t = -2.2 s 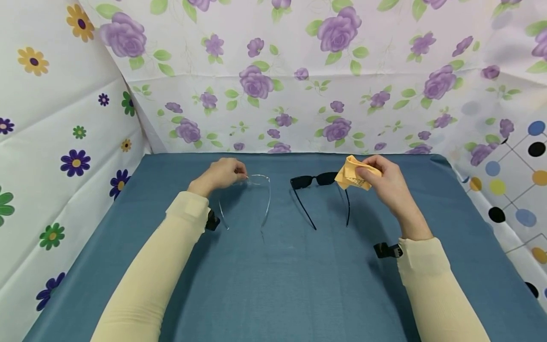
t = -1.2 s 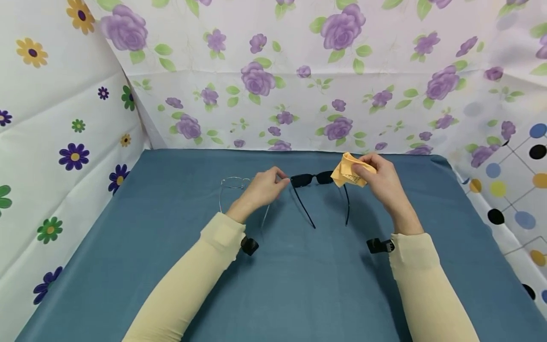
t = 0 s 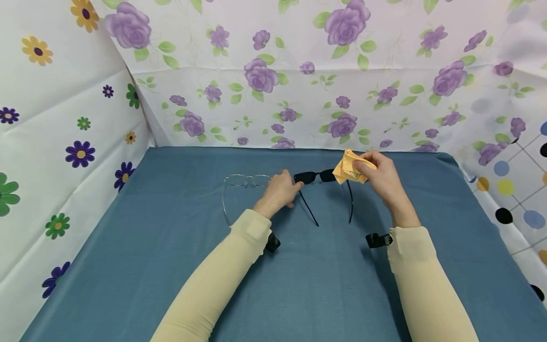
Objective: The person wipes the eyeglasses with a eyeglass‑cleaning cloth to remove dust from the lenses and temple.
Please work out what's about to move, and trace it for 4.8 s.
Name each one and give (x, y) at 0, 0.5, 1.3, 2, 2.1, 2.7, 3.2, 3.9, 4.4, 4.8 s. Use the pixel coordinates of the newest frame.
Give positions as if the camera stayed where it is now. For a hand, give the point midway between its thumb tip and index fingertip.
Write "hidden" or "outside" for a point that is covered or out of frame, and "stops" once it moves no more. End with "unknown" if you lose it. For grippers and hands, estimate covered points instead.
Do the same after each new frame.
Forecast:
black sunglasses: (317, 175) (321, 183) (322, 186) (319, 191) (319, 190) (323, 184) (326, 187) (314, 188) (316, 192) (311, 191)
yellow cleaning cloth: (351, 167) (351, 165) (346, 161) (339, 160) (339, 160) (334, 155) (328, 157) (317, 161) stops
left hand: (292, 179) (292, 176) (299, 173) (303, 172) (303, 172) (303, 162) stops
right hand: (349, 161) (350, 159) (345, 153) (337, 154) (337, 154) (329, 151) (323, 156) (312, 169) stops

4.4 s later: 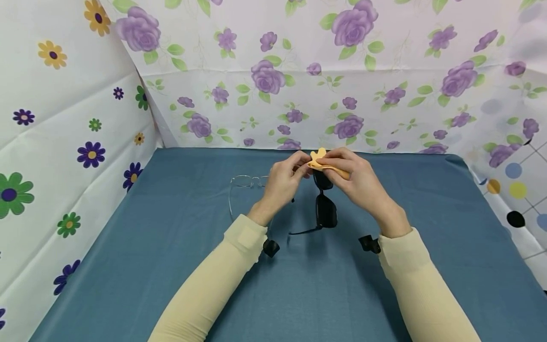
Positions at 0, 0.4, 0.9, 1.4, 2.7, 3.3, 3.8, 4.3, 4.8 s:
black sunglasses: (322, 193) (318, 192) (320, 188) (317, 191) (313, 201) stops
yellow cleaning cloth: (322, 162) (319, 163) (319, 167) (323, 166) (324, 181) (332, 175) (342, 166) (334, 168) (326, 171)
left hand: (309, 165) (307, 164) (303, 160) (299, 161) (304, 167) stops
right hand: (318, 167) (317, 170) (317, 176) (321, 174) (316, 172) (332, 158) (343, 155) (328, 163) (314, 171)

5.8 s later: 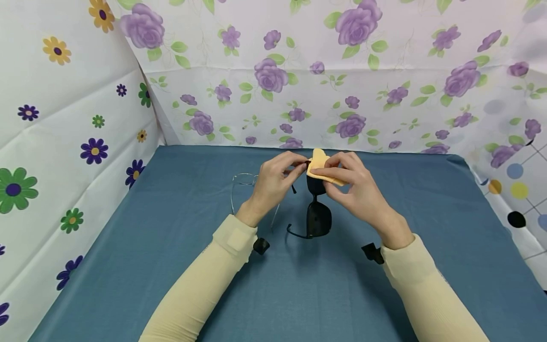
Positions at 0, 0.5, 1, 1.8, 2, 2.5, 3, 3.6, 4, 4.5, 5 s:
yellow cleaning cloth: (322, 166) (322, 167) (317, 167) (320, 172) (323, 172) (328, 174) (328, 170) (324, 172) (331, 168) (322, 173) (317, 178)
left hand: (304, 165) (305, 166) (303, 166) (293, 159) (291, 158) (291, 159) (298, 162) (305, 170) (306, 170) (298, 164) (293, 161)
right hand: (315, 177) (317, 173) (311, 179) (317, 187) (320, 186) (325, 179) (324, 172) (318, 171) (324, 166) (317, 184) (313, 192)

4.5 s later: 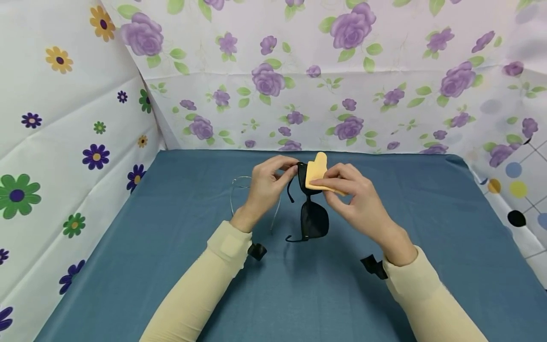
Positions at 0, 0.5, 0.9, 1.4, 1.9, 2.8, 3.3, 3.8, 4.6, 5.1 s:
black sunglasses: (309, 199) (307, 195) (308, 193) (315, 202) (314, 205) (304, 197) (306, 197) (304, 198) (303, 210) (301, 202)
yellow cleaning cloth: (319, 175) (314, 180) (317, 183) (322, 168) (309, 173) (318, 179) (320, 189) (330, 192) (325, 179) (326, 192)
right hand: (315, 186) (310, 193) (315, 195) (314, 168) (303, 187) (314, 192) (315, 193) (330, 181) (314, 174) (319, 176)

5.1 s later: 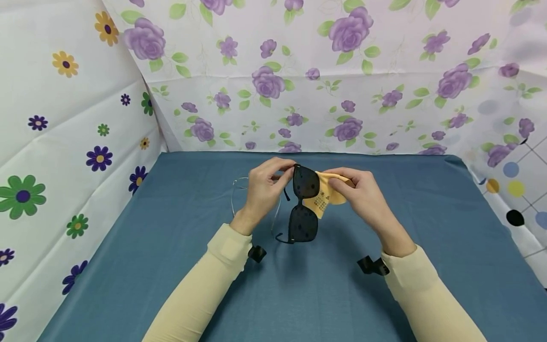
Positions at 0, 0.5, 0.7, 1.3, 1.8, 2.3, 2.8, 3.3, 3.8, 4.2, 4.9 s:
black sunglasses: (301, 202) (299, 196) (298, 194) (301, 193) (304, 195) (302, 195) (299, 189) (302, 190) (292, 183) (286, 177) (295, 183)
yellow cleaning cloth: (326, 192) (323, 198) (322, 197) (314, 196) (317, 196) (310, 198) (311, 201) (319, 198) (318, 204) (313, 208) (326, 194)
left hand: (293, 167) (285, 162) (283, 160) (284, 161) (287, 163) (285, 162) (280, 159) (282, 160) (273, 155) (267, 152) (274, 156)
right hand: (319, 177) (316, 183) (314, 186) (304, 194) (309, 188) (303, 198) (308, 204) (311, 195) (311, 203) (305, 209) (318, 183)

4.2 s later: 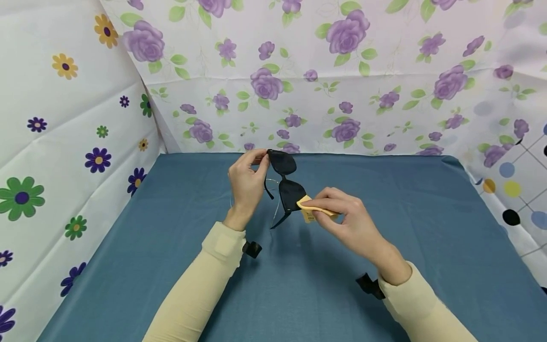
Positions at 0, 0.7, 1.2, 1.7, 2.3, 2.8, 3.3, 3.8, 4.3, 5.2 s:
black sunglasses: (285, 178) (293, 184) (294, 185) (289, 182) (300, 174) (309, 181) (309, 188) (301, 182) (298, 177) (295, 172)
yellow cleaning cloth: (311, 208) (324, 194) (302, 193) (305, 203) (336, 220) (334, 191) (322, 198) (328, 203) (324, 206) (329, 225)
left hand: (266, 153) (272, 157) (274, 158) (269, 156) (269, 157) (278, 163) (280, 170) (270, 168) (266, 165) (261, 165)
right hand: (304, 210) (316, 184) (295, 196) (295, 216) (325, 197) (325, 179) (312, 199) (320, 204) stops

